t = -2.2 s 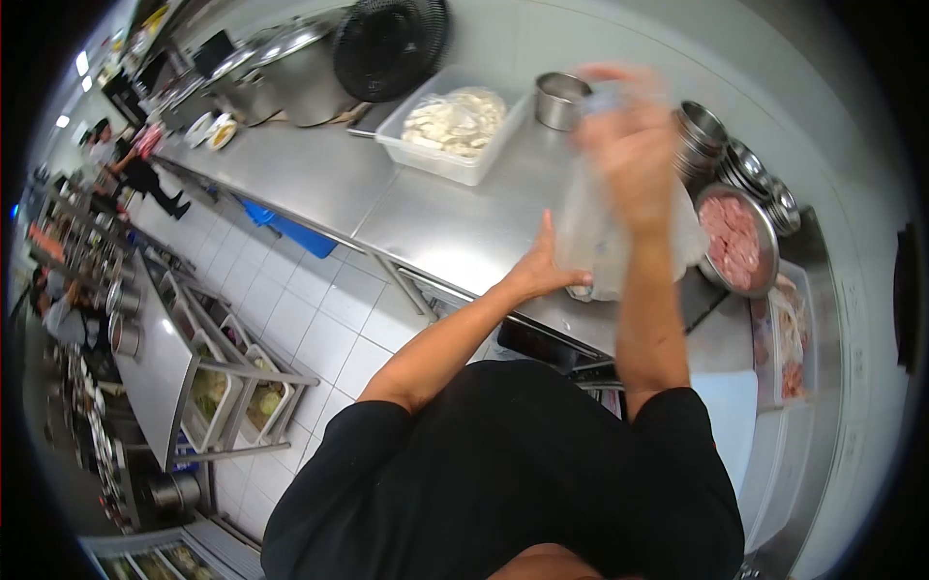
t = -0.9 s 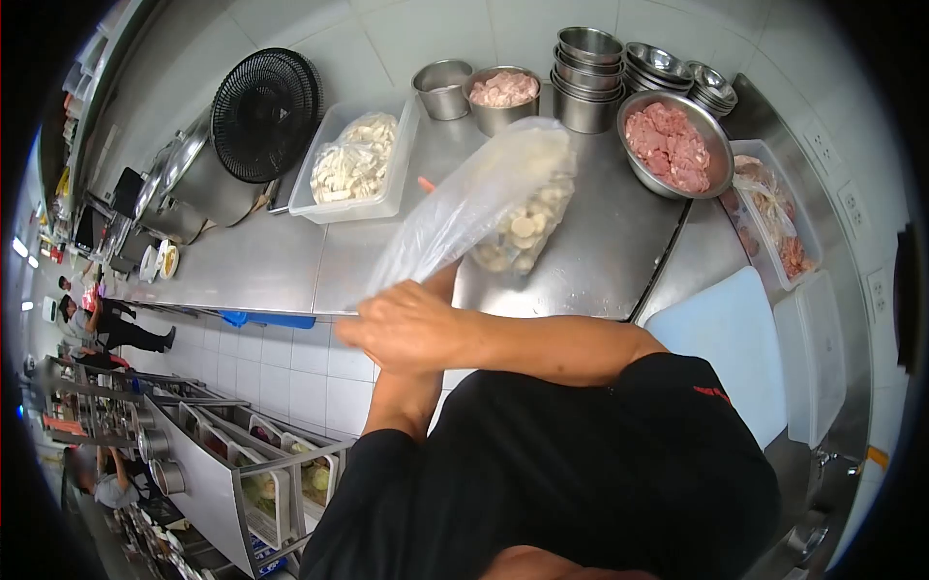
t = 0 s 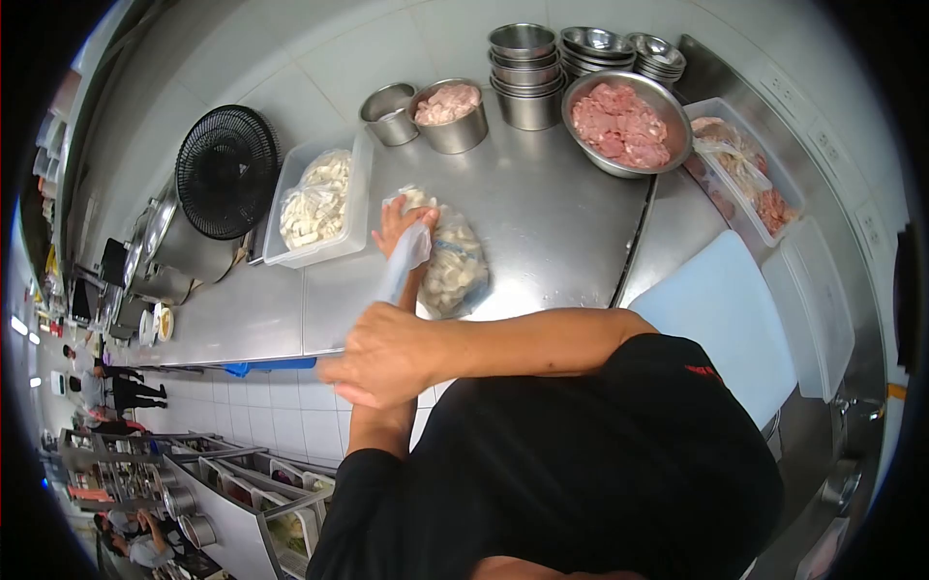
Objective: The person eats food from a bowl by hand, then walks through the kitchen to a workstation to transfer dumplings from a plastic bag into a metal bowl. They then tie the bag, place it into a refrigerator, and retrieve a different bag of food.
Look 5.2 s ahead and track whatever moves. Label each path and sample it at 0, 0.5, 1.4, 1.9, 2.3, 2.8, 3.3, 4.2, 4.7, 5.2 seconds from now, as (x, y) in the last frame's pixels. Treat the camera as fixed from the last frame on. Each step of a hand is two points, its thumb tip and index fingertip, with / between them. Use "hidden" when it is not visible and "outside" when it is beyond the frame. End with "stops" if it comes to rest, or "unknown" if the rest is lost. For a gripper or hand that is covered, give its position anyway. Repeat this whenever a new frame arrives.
clear bag of round white food pieces: (447, 258) (395, 213) (469, 242) (459, 258) (455, 258) (458, 257) (460, 257) (505, 209) stops
large clear bag of white food strips: (316, 200) (316, 200) (316, 200) (316, 200) (316, 200) (316, 200) (316, 200) (308, 243) (273, 243) (298, 202)
translucent rectangular plastic tub: (318, 204) (318, 204) (318, 204) (318, 204) (318, 204) (318, 204) (318, 204) (300, 243) (301, 268) (305, 227)
left hand: (433, 211)/(427, 211) (346, 171)/(366, 169) (454, 217)/(455, 213) (431, 228)/(432, 220) (431, 234)/(429, 230) (423, 215)/(427, 230) (431, 216)/(423, 211) (297, 293)/(291, 291) (268, 288)/(267, 290) (271, 255)/(272, 257)
right hand: (344, 388)/(347, 371) (442, 382)/(460, 353) (479, 171)/(493, 170) (439, 239)/(429, 217) (432, 237)/(424, 221) (439, 210)/(440, 205) (439, 220)/(448, 216) (294, 231)/(299, 213) (262, 199)/(269, 187) (247, 134)/(244, 127)

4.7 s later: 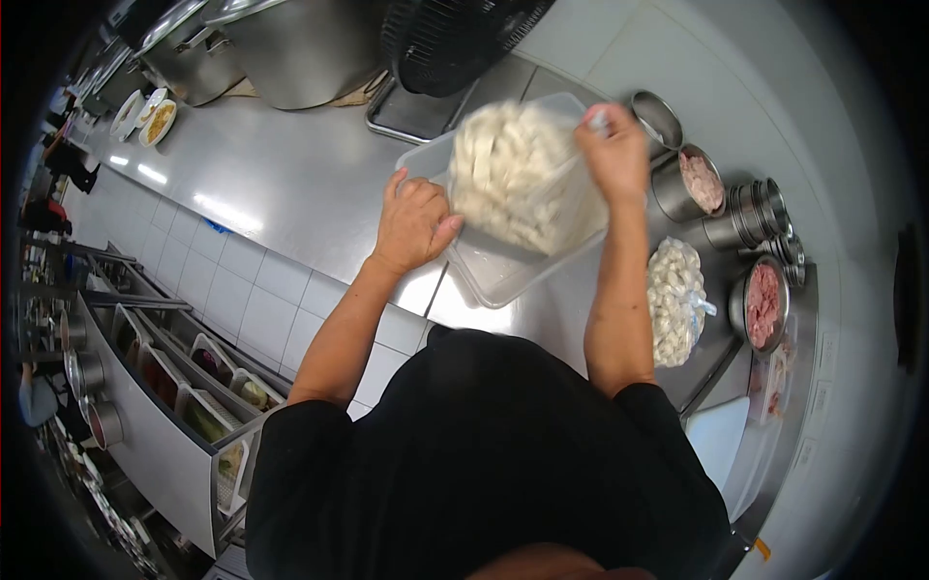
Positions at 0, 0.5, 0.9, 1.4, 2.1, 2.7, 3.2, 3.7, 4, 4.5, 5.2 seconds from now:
large clear bag of white food strips: (523, 177) (700, 260) (595, 300) (610, 334) (608, 319) (625, 334) (613, 342) (707, 341) (638, 337) (639, 328) (638, 359)
translucent rectangular plastic tub: (501, 217) (525, 165) (541, 166) stops
left hand: (460, 222)/(444, 216) (487, 177)/(475, 173) (532, 300)/(525, 276) (629, 327)/(611, 293) (606, 332)/(614, 263) (628, 325)/(617, 281) (616, 332)/(608, 264) (701, 326)/(688, 252) (617, 354)/(651, 284) (638, 322)/(604, 249) (621, 336)/(614, 303)
right hand: (578, 126)/(586, 118) (793, 216)/(801, 213) (644, 289)/(656, 270) (619, 355)/(636, 312) (631, 343)/(657, 314) (649, 353)/(686, 325) (633, 336)/(641, 305) (740, 372)/(758, 346) (631, 369)/(640, 356) (671, 342)/(681, 324) (668, 369)/(701, 367)

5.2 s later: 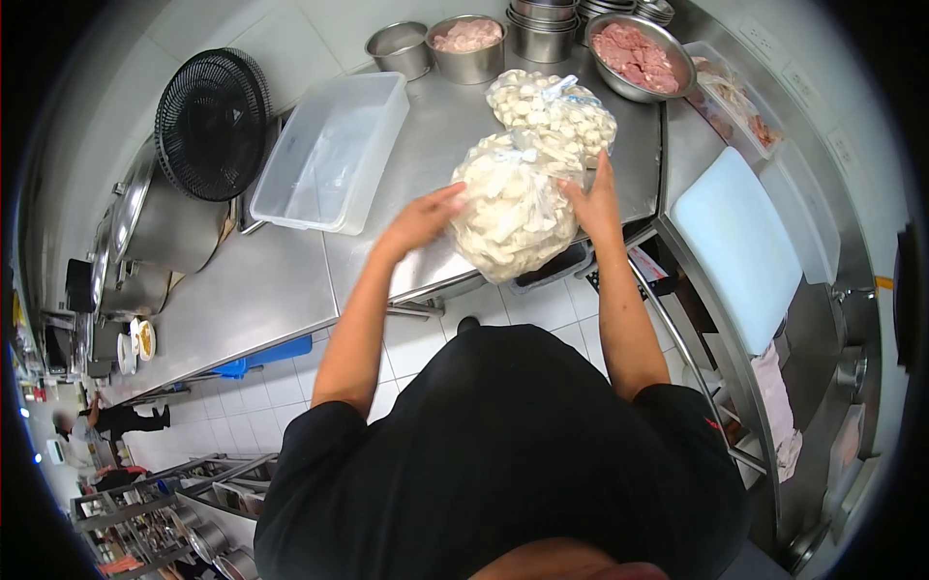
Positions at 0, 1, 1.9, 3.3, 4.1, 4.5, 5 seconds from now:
large clear bag of white food strips: (514, 203) (445, 166) stops
gray refrigerator door: hidden hidden outside hidden (751, 555) (769, 531) (809, 537)
left hand: (463, 200)/(452, 183) (465, 204)/(448, 176) (590, 400)/(594, 384) (645, 487)/(646, 467) (588, 340)/(588, 319) (456, 143)/(415, 122) (561, 112)/(554, 88)
right hand: (561, 185)/(603, 153) (610, 251)/(615, 229) outside unknown

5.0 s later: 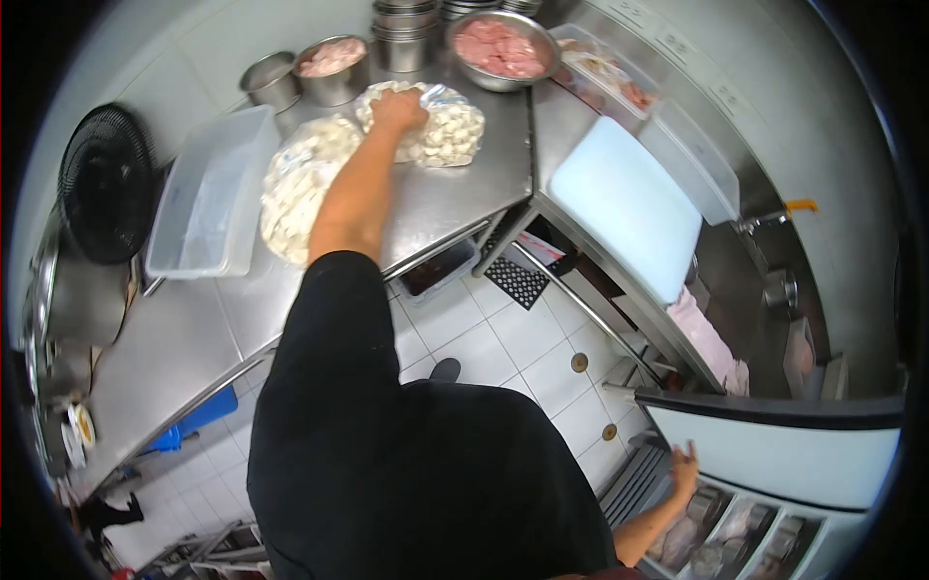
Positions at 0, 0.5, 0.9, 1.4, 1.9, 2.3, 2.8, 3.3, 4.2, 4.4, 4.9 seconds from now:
clear bag of round white food pieces: (431, 126) (522, 292) (624, 502) outside hidden hidden hidden hidden hidden hidden hidden
left hand: (423, 116)/(415, 94) (545, 297)/(552, 282) (659, 515)/(678, 510) outside unknown
right hand: (671, 447)/(686, 437) (573, 399)/(608, 369) (657, 516)/(660, 514) unknown

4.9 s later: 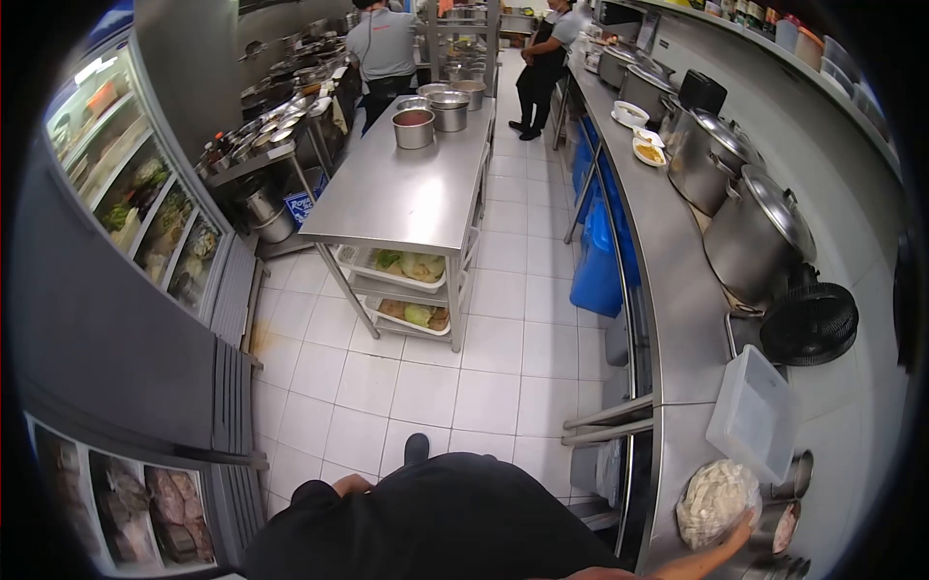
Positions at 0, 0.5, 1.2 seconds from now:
left hand: (380, 487)/(382, 485) (432, 431)/(431, 419) (399, 501)/(395, 499)
right hand: (718, 514)/(724, 520) (737, 497)/(747, 498) (732, 498)/(739, 490)

